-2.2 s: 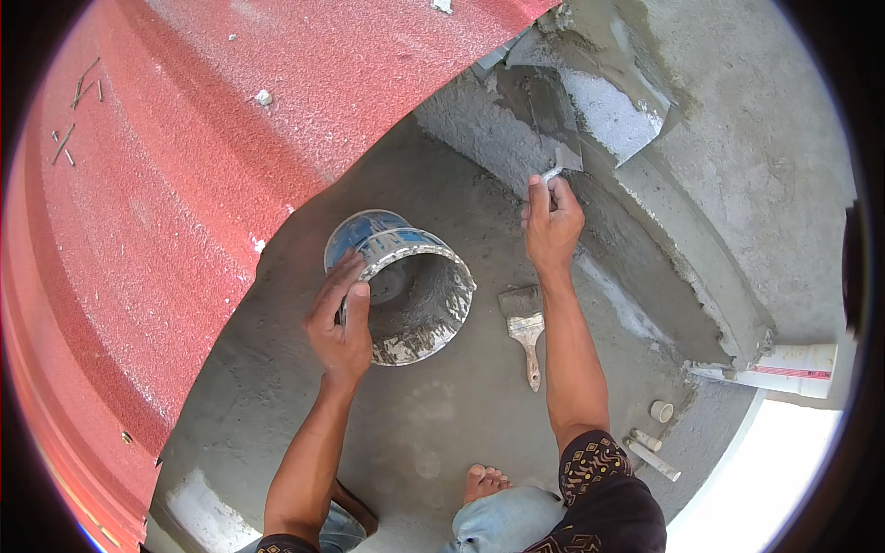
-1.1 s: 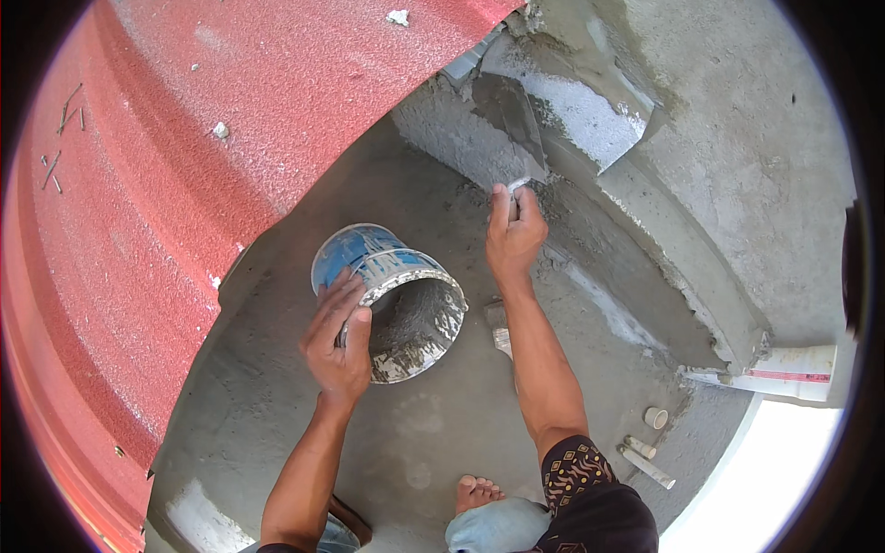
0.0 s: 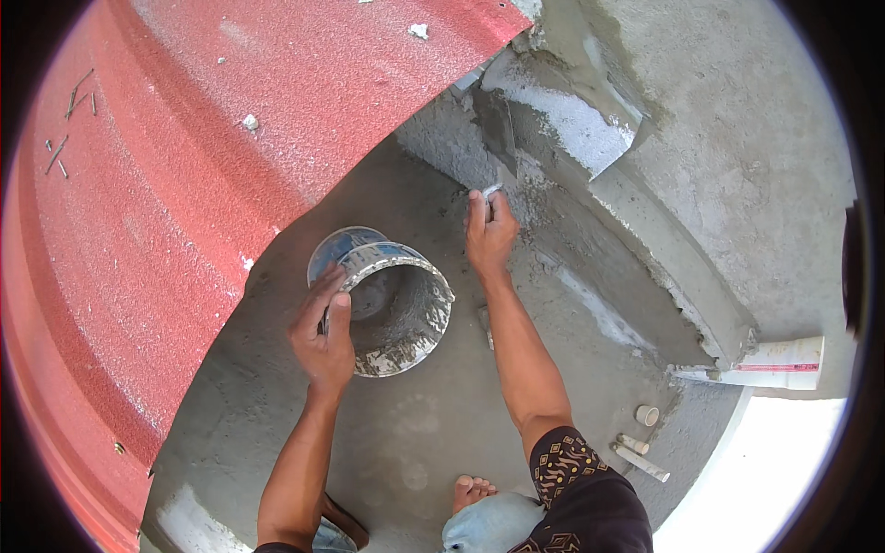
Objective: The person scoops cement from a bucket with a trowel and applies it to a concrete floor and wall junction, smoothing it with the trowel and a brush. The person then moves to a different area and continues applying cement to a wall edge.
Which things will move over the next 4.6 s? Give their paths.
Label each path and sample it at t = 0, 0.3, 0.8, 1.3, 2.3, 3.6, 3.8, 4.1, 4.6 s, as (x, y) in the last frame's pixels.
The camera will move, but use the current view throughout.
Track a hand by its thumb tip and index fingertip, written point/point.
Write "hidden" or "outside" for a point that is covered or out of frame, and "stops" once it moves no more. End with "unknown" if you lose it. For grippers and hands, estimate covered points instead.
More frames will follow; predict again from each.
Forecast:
plastic cement bucket: (383, 300) (384, 300) (382, 298) (377, 299) (379, 299) (315, 284) (311, 285) stops
steel trowel with wooden handle: (498, 163) (532, 183) (498, 150) (516, 212) (524, 169) (531, 327) (459, 353) (440, 362) (446, 360)
paintbrush with wooden handle: (485, 326) (485, 326) (485, 326) (485, 326) (485, 326) (485, 326) (485, 326) (485, 326) (520, 336)
left hand: (342, 293)/(342, 274) (346, 293)/(345, 274) (348, 295)/(346, 277) (350, 295)/(349, 278) (350, 295)/(348, 277) (261, 276)/(262, 271) (250, 285)/(253, 280) (327, 375)/(328, 375) (355, 399)/(349, 395)
right hand: (474, 195)/(481, 210) (502, 209)/(505, 225) (477, 182)/(470, 199) (496, 232)/(491, 249) (504, 202)/(498, 218) (527, 351)/(522, 367) (459, 377)/(457, 389) (460, 380)/(469, 382) (541, 358)/(550, 351)

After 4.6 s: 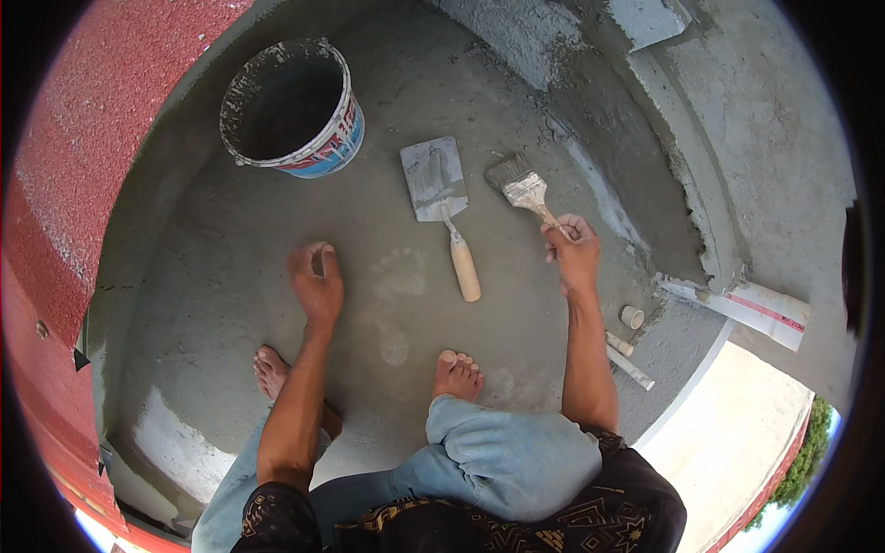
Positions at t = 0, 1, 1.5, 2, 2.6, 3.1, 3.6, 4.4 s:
paintbrush with wooden handle: (527, 194) (544, 110) (603, 182) (557, 133) (475, 48) (616, 215) (640, 257) (456, 20)
left hand: (332, 250)/(325, 246) (337, 249)/(317, 231) (337, 245)/(319, 229) (335, 247)/(316, 230) (329, 249)/(309, 233) (329, 244)/(312, 229) stops
right hand: (543, 225)/(551, 222) (545, 124)/(540, 105) (607, 204)/(608, 191) (555, 146)/(557, 135) (478, 59)/(470, 50) (616, 242)/(614, 225) (633, 266)/(635, 255) (447, 11)/(456, 6)

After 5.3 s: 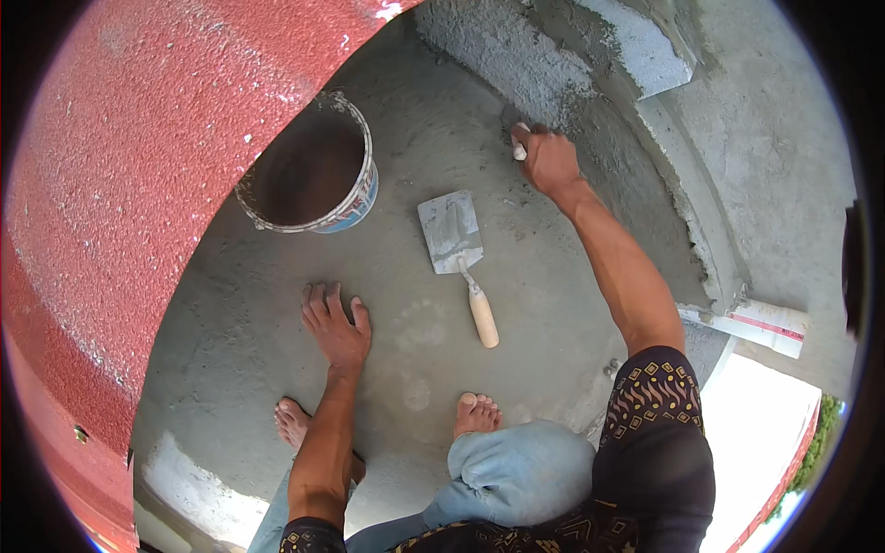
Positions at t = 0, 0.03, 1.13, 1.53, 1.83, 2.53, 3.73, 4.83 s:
paintbrush with wooden handle: (519, 135) (527, 144) (533, 127) (506, 142) (475, 99) (562, 153) (602, 219) (633, 274)
right hand: (524, 151)/(512, 132) (534, 160)/(522, 141) (535, 137)/(529, 126) (532, 158)/(527, 146) (493, 105)/(484, 93) (572, 183)/(568, 173) (605, 234)/(597, 219) (633, 293)/(631, 279)

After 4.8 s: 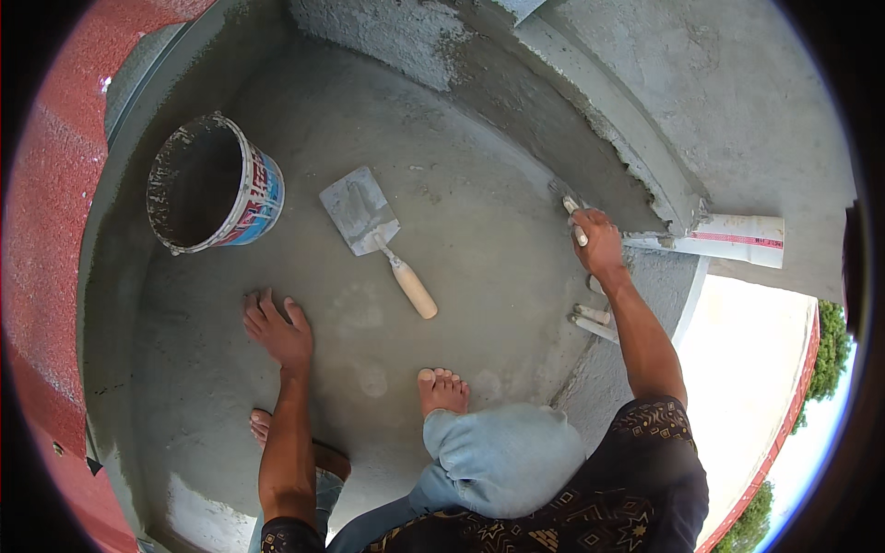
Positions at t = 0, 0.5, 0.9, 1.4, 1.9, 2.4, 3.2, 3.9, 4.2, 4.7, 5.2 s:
plastic cement bucket: (214, 184) (214, 184) (214, 184) (214, 184) (214, 184) (214, 184) (214, 184) (214, 184) (214, 184) (268, 181) (266, 168)
steel trowel with wooden handle: (376, 236) (376, 236) (376, 236) (376, 236) (376, 236) (376, 236) (376, 236) (376, 236) (376, 236) (381, 243) (338, 240)
paintbrush with wooden handle: (573, 214) (379, 88) (328, 63) (539, 184) (570, 221) (390, 72) (427, 77) (532, 209) (479, 187) (471, 204) (471, 204)
left hand: (287, 302)/(266, 290) (288, 305)/(267, 293) (293, 303)/(273, 292) (281, 301)/(263, 287) (229, 412)/(223, 402) (259, 471)/(251, 460) (260, 461)/(257, 454) (304, 479)/(310, 473) (218, 317)/(215, 303) (204, 167)/(199, 150) (201, 105)/(241, 103)
right hand: (577, 233)/(571, 220) (395, 102)/(381, 94) (344, 63)/(334, 62) (544, 200)/(535, 185) (567, 235)/(560, 222) (376, 120)/(382, 110) (408, 125)/(408, 115) (527, 221)/(524, 210) (480, 213)/(471, 196) (415, 290)/(424, 251) (389, 332)/(380, 266)

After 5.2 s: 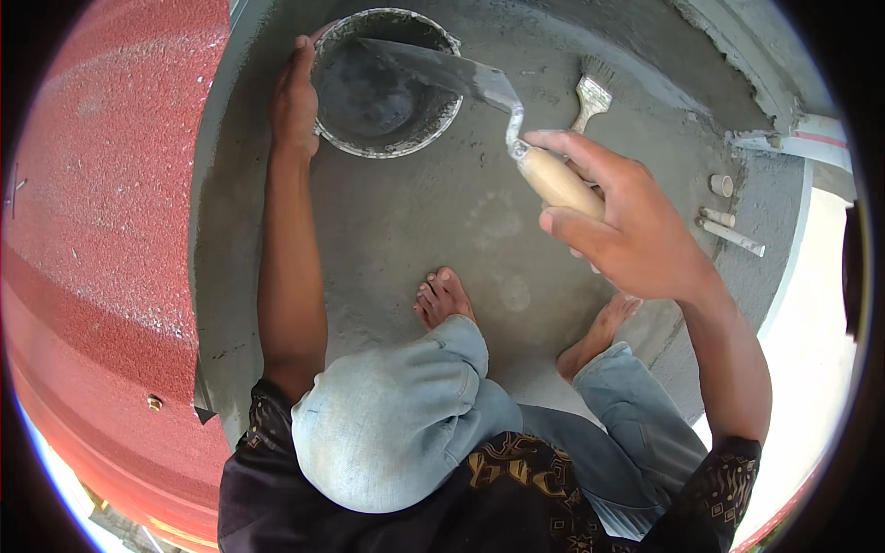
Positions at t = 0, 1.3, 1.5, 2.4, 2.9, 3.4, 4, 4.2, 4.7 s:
plastic cement bucket: (386, 83) (415, 93) (404, 96) (418, 98) (429, 80) (448, 78) (455, 97) (439, 104) (449, 101)
steel trowel with wooden handle: (503, 105) (390, 115) (416, 125) (457, 94) (416, 101) (460, 53) (457, 133) (437, 148) (468, 130)
left hand: (300, 37)/(340, 32) (334, 38)/(367, 30) (324, 41)/(356, 31) (378, 28)/(399, 24) outside/(421, 6) (453, 6)/(452, 5) (459, 46)/(456, 28) (417, 54)/(418, 34) (461, 65)/(455, 46)
right hand: (558, 209)/(536, 146) (407, 212)/(405, 203) (450, 216)/(437, 191) (521, 156)/(503, 123) (459, 175)/(447, 141) (519, 115)/(497, 69) (470, 201)/(470, 183) (455, 216)/(456, 190) (482, 205)/(480, 158)

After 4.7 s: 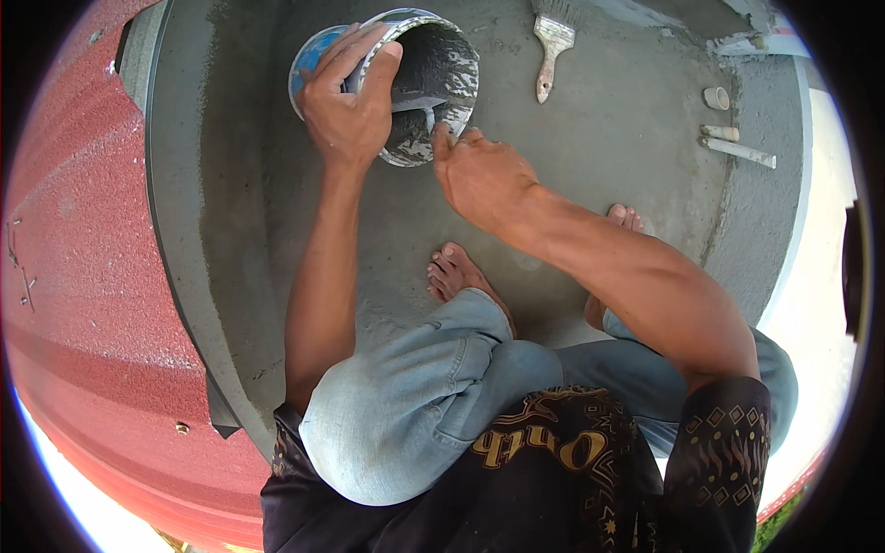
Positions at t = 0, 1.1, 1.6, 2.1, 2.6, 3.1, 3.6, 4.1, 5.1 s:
plastic cement bucket: (394, 86) (375, 105) (289, 116) (312, 120) (313, 132) (316, 107) (294, 115) stops
steel trowel with wooden handle: (425, 106) (394, 140) (398, 111) outside (342, 89) (359, 98) (449, 21) (478, 16) (462, 6)
paintbrush with wooden handle: (553, 40) (553, 40) (553, 40) (553, 40) (553, 40) (553, 40) (553, 40) (574, 42) outside
left hand: (392, 48)/(382, 32) (315, 95)/(312, 71) (234, 142)/(236, 134) (247, 167)/(247, 166) (244, 167)/(243, 157) (246, 139)/(246, 124) (483, 128)/(451, 97) (509, 102)/(485, 92) (470, 92)/(450, 69)
right hand: (462, 176)/(450, 129) (429, 155)/(411, 160) (506, 151)/(445, 144) (546, 37)/(546, 6) (412, 128)/(400, 106) (415, 118)/(396, 105) (468, 108)/(451, 79) (565, 68)/(594, 57) outside

